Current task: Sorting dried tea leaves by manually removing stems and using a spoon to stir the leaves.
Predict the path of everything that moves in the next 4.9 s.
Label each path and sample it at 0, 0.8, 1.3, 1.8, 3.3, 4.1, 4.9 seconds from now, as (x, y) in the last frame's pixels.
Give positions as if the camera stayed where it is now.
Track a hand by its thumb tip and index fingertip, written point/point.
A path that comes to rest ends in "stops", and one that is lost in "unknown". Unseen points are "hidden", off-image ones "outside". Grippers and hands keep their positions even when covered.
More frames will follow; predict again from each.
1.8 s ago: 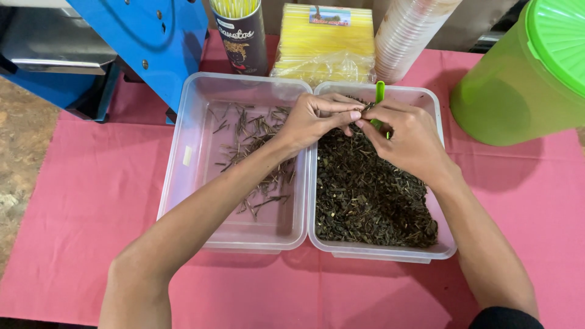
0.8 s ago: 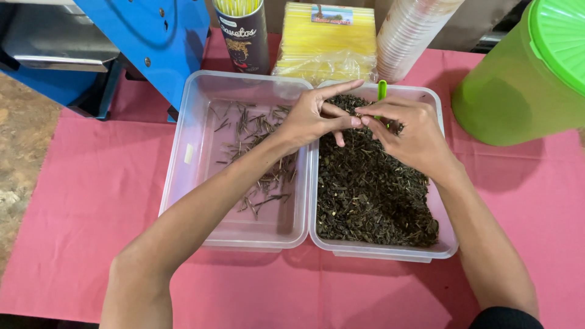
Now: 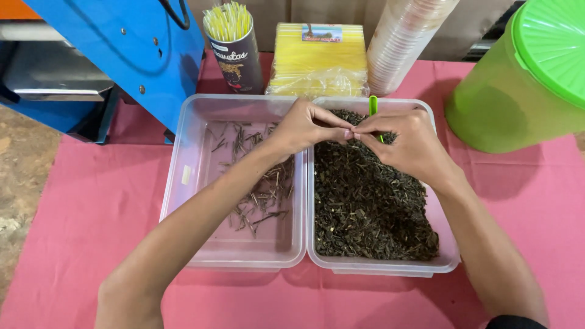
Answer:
green plastic spoon: (374, 112) (374, 112) (374, 112) (374, 112) (374, 112) (375, 129) (413, 112)
left hand: (352, 136)/(354, 123) (248, 161)/(251, 157) (302, 143)/(305, 139) (335, 138)/(334, 137) (349, 125)/(354, 116) (348, 130)/(352, 121) (349, 128)/(351, 123)
right hand: (359, 135)/(354, 133) (262, 181)/(265, 166) (312, 128)/(309, 126) (362, 165)/(365, 152) (360, 135)/(362, 114) (375, 119)/(376, 114) (417, 104)/(429, 110)

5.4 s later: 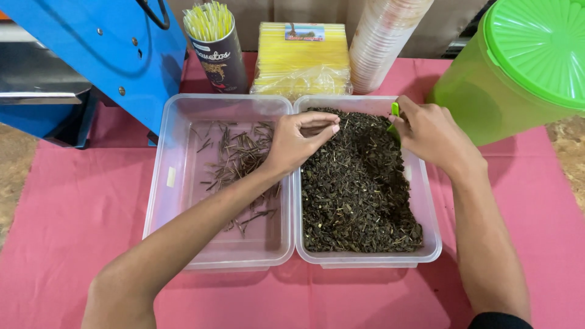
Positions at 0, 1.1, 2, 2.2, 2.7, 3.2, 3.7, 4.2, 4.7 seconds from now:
green plastic spoon: (395, 121) (385, 135) (388, 119) stops
right hand: (398, 123)/(406, 123) (385, 121)/(382, 97) (348, 158)/(342, 158) (350, 145)/(344, 144) (355, 136)/(347, 127) (353, 136)/(346, 131) (351, 139)/(345, 132) (365, 180)/(360, 175) (371, 160)/(361, 152)

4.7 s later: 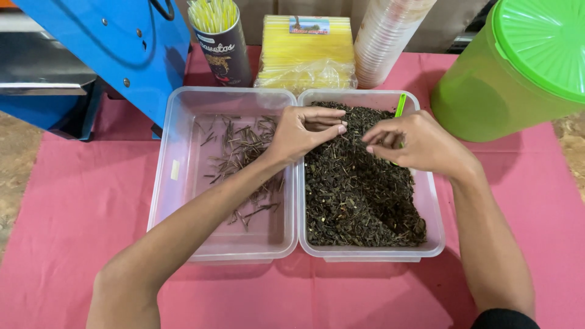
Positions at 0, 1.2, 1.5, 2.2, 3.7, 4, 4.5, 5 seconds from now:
left hand: (345, 129)/(346, 111) (346, 125)/(346, 111) (345, 126)/(345, 115) (340, 130)/(345, 117) (340, 124)/(344, 113) (335, 108)/(340, 102) (327, 98)/(332, 95) (332, 108)/(333, 100)
right hand: (375, 154)/(366, 146) (355, 135)/(347, 125) (354, 136)/(346, 126) (356, 127)/(353, 113) (354, 125)/(346, 108) (350, 139)/(344, 130) (374, 124)/(370, 120) (351, 143)/(351, 139)

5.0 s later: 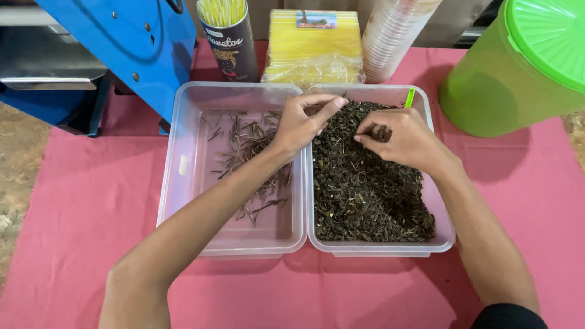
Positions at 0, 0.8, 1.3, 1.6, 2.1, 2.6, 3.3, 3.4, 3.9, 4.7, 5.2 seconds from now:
green plastic spoon: (409, 103) (409, 103) (409, 103) (409, 103) (409, 103) (409, 103) (409, 103) (409, 103) (399, 127) (403, 92) (393, 101)
left hand: (340, 103)/(341, 95) (351, 125)/(355, 110) (352, 130)/(361, 121) (351, 129)/(359, 126) (338, 131)/(345, 129) (269, 140)/(273, 132) (296, 135)/(318, 133) (303, 136)/(330, 140) (355, 113)/(361, 120) (333, 108)/(342, 115) (334, 107)/(343, 114)
right hand: (359, 139)/(359, 134) (365, 122)/(358, 120) (363, 123)/(354, 129) (363, 129)/(356, 135) (353, 128)/(346, 132) (277, 140)/(277, 140) (321, 118)/(320, 111) (346, 109)/(371, 124) (390, 122)/(403, 118) (401, 90)/(406, 86) (379, 108)/(375, 100)

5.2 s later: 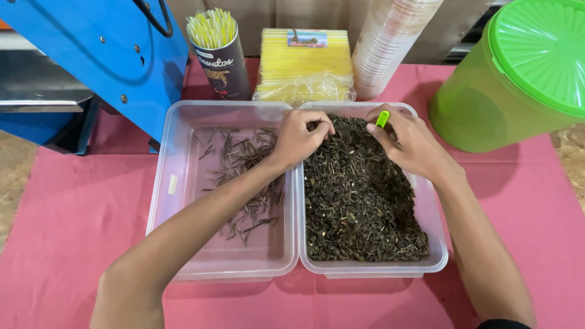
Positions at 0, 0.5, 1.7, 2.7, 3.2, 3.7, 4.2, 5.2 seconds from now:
green plastic spoon: (382, 122) (395, 144) (363, 193) (344, 250) (338, 212) (358, 180) (393, 144) (421, 117)
left hand: (326, 124)/(334, 131) (327, 126)/(336, 138) (328, 127)/(335, 136) (327, 126)/(335, 134) (326, 125)/(336, 134) (327, 125)/(339, 115) (334, 127)/(340, 125) (348, 164)/(353, 130)
right hand: (370, 126)/(366, 118) (387, 131)/(384, 123) (361, 196)/(355, 207) (355, 252)/(332, 262) (349, 213)/(333, 218) (371, 182)/(354, 179) (411, 144)/(395, 139) (430, 119)/(421, 112)

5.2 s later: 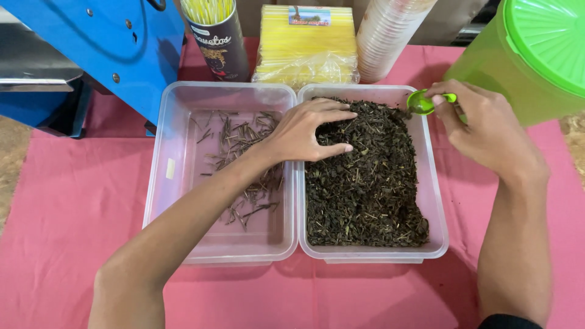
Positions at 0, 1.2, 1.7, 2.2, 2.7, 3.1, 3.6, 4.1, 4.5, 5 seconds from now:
green plastic spoon: (429, 101) (418, 118) (438, 201) (424, 193) (415, 196) (406, 187) (404, 164) (412, 135) (431, 201) (407, 202)
left hand: (350, 149)/(356, 114) (346, 145)/(359, 137) (346, 153)/(353, 150) (349, 147)/(351, 144) (347, 142)/(351, 137) (348, 139)/(350, 134) (347, 137)/(351, 131) (345, 132)/(349, 125) stops
right hand: (438, 102)/(429, 96) (417, 105)/(436, 127) (424, 181)/(462, 184) (400, 185)/(439, 187) (391, 196)/(428, 186) (392, 187)/(410, 190) (392, 152)/(400, 162) (413, 113)/(413, 126) (408, 199)/(423, 216) (386, 200)/(408, 199)

